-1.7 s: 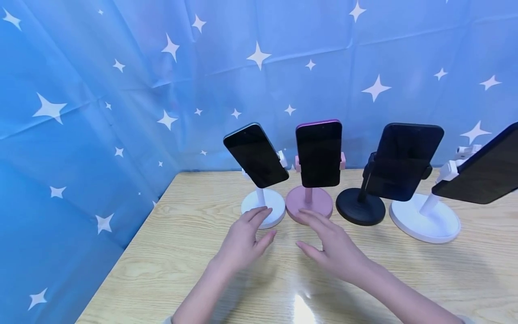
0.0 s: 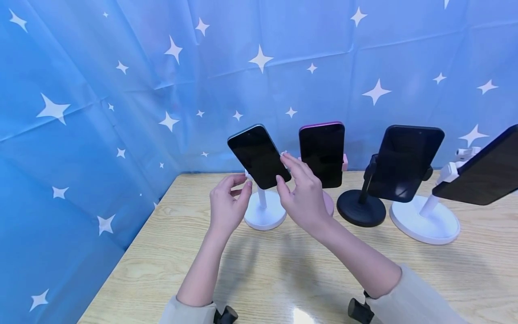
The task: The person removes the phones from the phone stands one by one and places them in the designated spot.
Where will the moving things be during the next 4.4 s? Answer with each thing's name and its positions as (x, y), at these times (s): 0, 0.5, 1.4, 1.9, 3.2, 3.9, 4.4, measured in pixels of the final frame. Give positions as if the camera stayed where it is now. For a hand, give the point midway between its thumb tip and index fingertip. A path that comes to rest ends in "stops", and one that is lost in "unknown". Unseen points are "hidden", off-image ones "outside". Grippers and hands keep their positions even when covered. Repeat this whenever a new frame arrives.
light blue-edged phone: (260, 157) (257, 157) (253, 160) (256, 165) (291, 194) (341, 211) (363, 220)
small white phone stand: (262, 199) (262, 198) (264, 200) (264, 202) (292, 237) (324, 253) (335, 261)
left hand: (255, 181) (256, 171) (257, 172) (259, 177) (287, 211) (332, 227) (349, 235)
right hand: (285, 167) (286, 162) (284, 166) (286, 171) (330, 202) (387, 221) (407, 231)

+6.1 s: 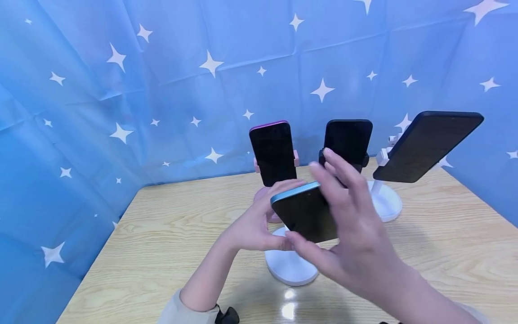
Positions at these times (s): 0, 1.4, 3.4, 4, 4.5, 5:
light blue-edged phone: (308, 212) (293, 203) hidden hidden (373, 237) (381, 259)
small white phone stand: (290, 256) (290, 254) (288, 256) (292, 253) (295, 245) (274, 236)
left hand: (308, 215) (311, 225) (314, 230) (312, 214) (311, 214) (283, 209)

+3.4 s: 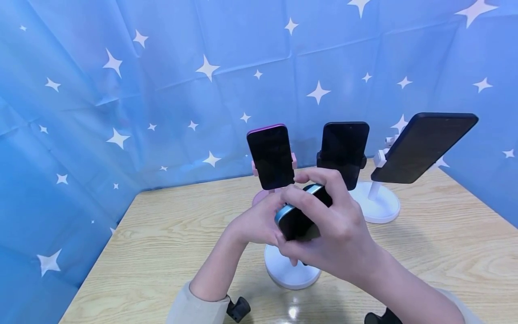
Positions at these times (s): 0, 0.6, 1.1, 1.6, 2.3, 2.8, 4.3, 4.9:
light blue-edged phone: hidden hidden (372, 239) (380, 260) (377, 275) (373, 277) (358, 278) (352, 277)
small white phone stand: (287, 259) (291, 256) (294, 248) (274, 239) (227, 215) (222, 207) (222, 201) (221, 201)
left hand: (313, 233) (311, 216) (310, 217) (282, 212) (227, 187) (223, 179) (224, 170) (224, 169)

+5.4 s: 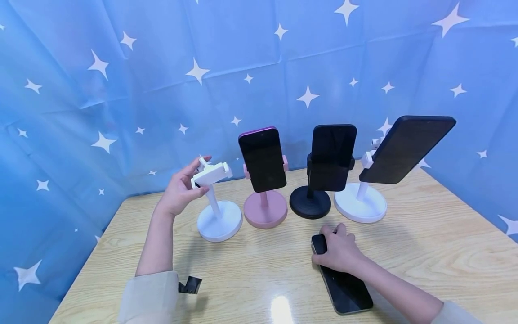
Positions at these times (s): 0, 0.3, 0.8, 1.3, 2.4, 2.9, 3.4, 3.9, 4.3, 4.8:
left hand: (215, 173) (215, 173) (215, 173) (214, 172) (210, 172) (214, 188) (239, 196) (255, 171) (254, 164) (258, 165)
right hand: (325, 248) (324, 248) (324, 245) (324, 247) (322, 246) (309, 218) (297, 190) (293, 163) (289, 158) (290, 163)

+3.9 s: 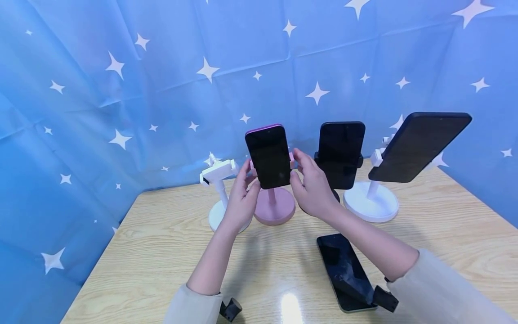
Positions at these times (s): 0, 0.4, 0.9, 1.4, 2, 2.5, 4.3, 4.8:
purple-edged phone: (270, 157) (269, 156) (271, 159) (271, 167) (278, 182) (284, 201) (276, 205) (270, 200)
pink phone stand: (272, 196) (272, 197) (273, 198) (274, 203) (277, 224) (283, 244) (277, 254) (277, 251)
left hand: (262, 168) (261, 161) (264, 162) (265, 171) (269, 190) (274, 211) (284, 213) (281, 218)
right hand: (300, 161) (296, 155) (297, 160) (299, 169) (307, 185) (316, 205) (266, 195) (271, 187)

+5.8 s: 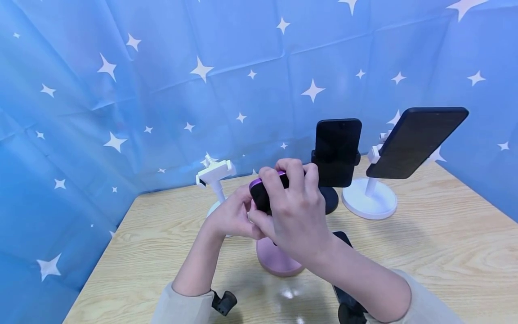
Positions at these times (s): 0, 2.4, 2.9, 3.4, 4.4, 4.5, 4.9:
purple-edged phone: (264, 198) hidden hidden (350, 225) (400, 264) stops
pink phone stand: (276, 250) (269, 249) (274, 247) (281, 237) (278, 216) (278, 212) (276, 202)
left hand: (279, 215) (288, 216) (287, 216) (289, 215) (286, 183) (286, 179) (286, 169)

